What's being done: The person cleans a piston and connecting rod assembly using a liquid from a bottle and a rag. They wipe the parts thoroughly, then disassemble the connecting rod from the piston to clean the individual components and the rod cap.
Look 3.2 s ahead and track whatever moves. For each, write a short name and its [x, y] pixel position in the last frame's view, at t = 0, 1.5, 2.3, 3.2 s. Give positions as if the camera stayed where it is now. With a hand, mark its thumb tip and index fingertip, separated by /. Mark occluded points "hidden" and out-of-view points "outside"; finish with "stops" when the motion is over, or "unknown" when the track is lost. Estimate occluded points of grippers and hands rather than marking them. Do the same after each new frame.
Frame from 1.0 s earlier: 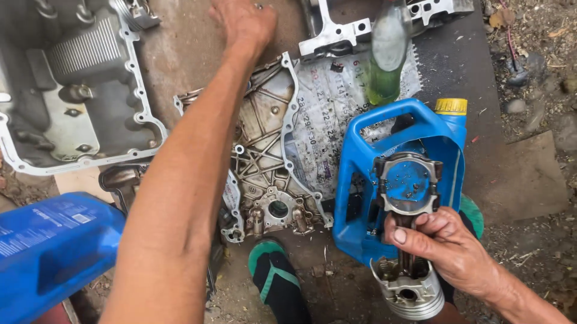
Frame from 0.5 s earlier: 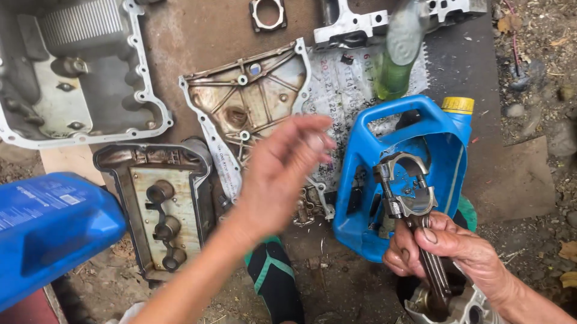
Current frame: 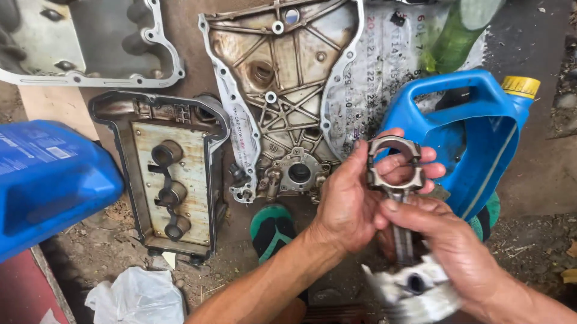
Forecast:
piston with connecting rod: [405, 248] [371, 263] [383, 285] [421, 264]
curved metal rod cap: [394, 145] [379, 226] [397, 192] [301, 148]
left hand: [357, 138]/[403, 134] [349, 189]/[439, 193] [374, 193]/[445, 178] [287, 146]/[324, 128]
right hand: [394, 206]/[383, 222] [364, 261]/[360, 241] [374, 265]/[360, 264] [407, 261]/[416, 283]

